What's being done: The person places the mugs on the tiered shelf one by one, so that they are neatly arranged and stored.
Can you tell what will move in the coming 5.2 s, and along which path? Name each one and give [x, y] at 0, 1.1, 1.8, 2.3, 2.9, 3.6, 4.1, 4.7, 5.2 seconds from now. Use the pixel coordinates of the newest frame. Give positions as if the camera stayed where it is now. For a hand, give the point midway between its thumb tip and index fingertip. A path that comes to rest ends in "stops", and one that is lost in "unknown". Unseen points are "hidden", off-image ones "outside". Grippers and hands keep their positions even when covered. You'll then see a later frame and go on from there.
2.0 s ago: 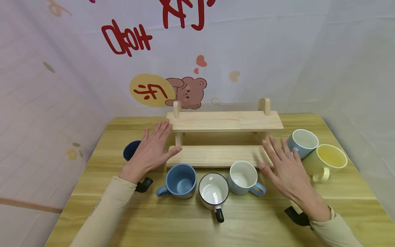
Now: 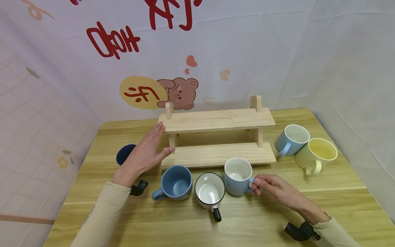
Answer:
light blue mug with white inside: [238, 176] [252, 140] [254, 115] [251, 107] [250, 107] stops
right hand: [256, 188] [267, 160] [263, 132] [257, 119] [252, 116] [248, 114] [248, 115] [247, 119] [259, 122]

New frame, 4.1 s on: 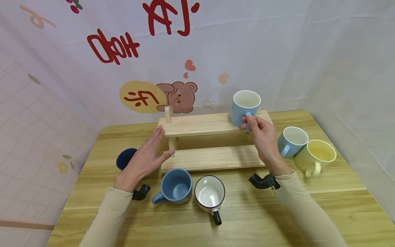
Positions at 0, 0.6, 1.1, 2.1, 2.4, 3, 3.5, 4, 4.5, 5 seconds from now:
light blue mug with white inside: [293, 142] [293, 142] [293, 142] [293, 142] [293, 142] [293, 142] [290, 142] [294, 139] [301, 131] [306, 129]
right hand: [246, 118] [245, 122] [257, 125] [294, 158] [291, 159] [285, 149] [282, 146] [288, 147] [299, 143] [306, 147]

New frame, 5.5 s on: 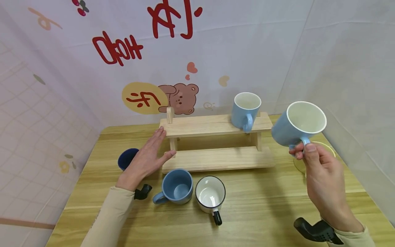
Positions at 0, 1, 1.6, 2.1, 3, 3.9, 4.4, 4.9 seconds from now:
light blue mug with white inside: [300, 124] [244, 125] [226, 116] [222, 114] [219, 111] stops
right hand: [303, 150] [251, 156] [228, 140] [220, 132] [216, 126] [214, 124] [217, 126] [235, 137]

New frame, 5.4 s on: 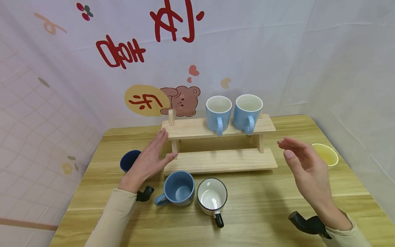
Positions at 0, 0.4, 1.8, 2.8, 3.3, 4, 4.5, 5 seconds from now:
yellow mug: [325, 154] [325, 154] [325, 154] [317, 159] [317, 159] [322, 159] [327, 152] [321, 146]
right hand: [287, 147] [316, 157] [331, 180] [314, 172] [316, 174] [327, 173] [336, 171] [333, 167]

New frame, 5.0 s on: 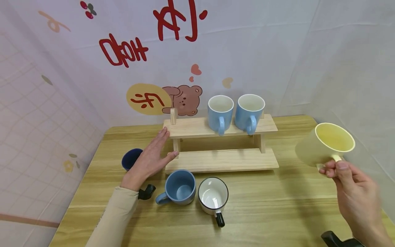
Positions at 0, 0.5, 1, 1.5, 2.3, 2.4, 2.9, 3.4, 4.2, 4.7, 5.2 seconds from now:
yellow mug: [326, 145] [306, 138] [275, 138] [245, 136] [213, 120] [208, 118] [196, 112] [192, 109] stops
right hand: [335, 167] [318, 164] [288, 166] [256, 164] [216, 144] [211, 141] [196, 132] [189, 126] [187, 127] [186, 126] [185, 125]

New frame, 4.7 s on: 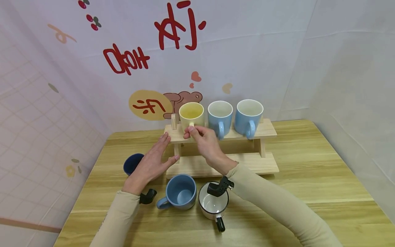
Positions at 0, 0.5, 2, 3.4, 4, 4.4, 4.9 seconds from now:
right hand: [186, 131] [186, 129] [234, 165] [269, 168] [267, 171] stops

